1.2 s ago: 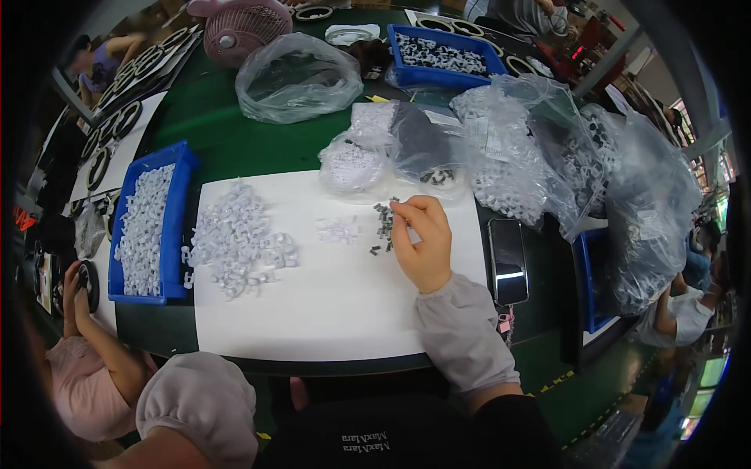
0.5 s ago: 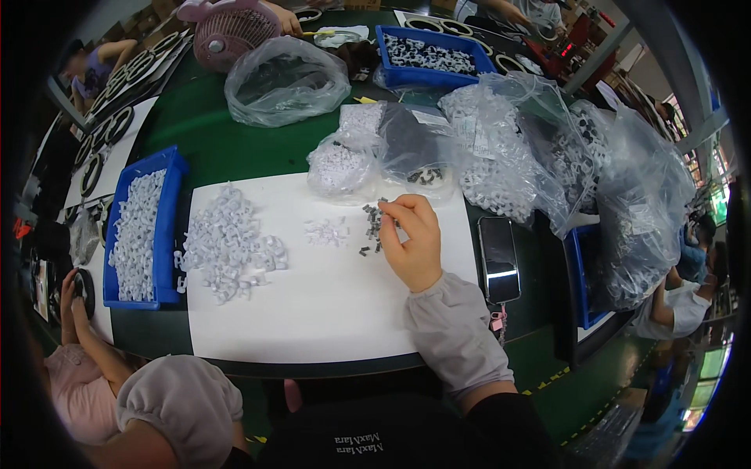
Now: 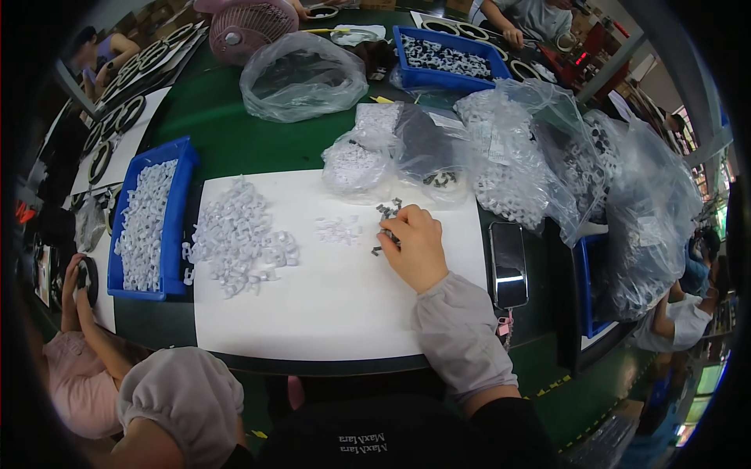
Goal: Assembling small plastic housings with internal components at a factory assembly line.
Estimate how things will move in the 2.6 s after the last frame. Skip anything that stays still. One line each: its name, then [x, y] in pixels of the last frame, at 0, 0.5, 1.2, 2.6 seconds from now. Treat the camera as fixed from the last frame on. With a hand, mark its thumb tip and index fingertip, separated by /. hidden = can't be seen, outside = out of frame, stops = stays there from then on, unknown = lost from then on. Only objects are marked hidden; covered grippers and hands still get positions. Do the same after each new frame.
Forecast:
small white plastic housing: hidden hidden [278, 222] [345, 236]
small dark gray component: hidden hidden [382, 217] [346, 243]
right hand: [384, 238]/[385, 230] [385, 233]/[386, 229] [388, 228]/[391, 219] [357, 274]/[344, 249]

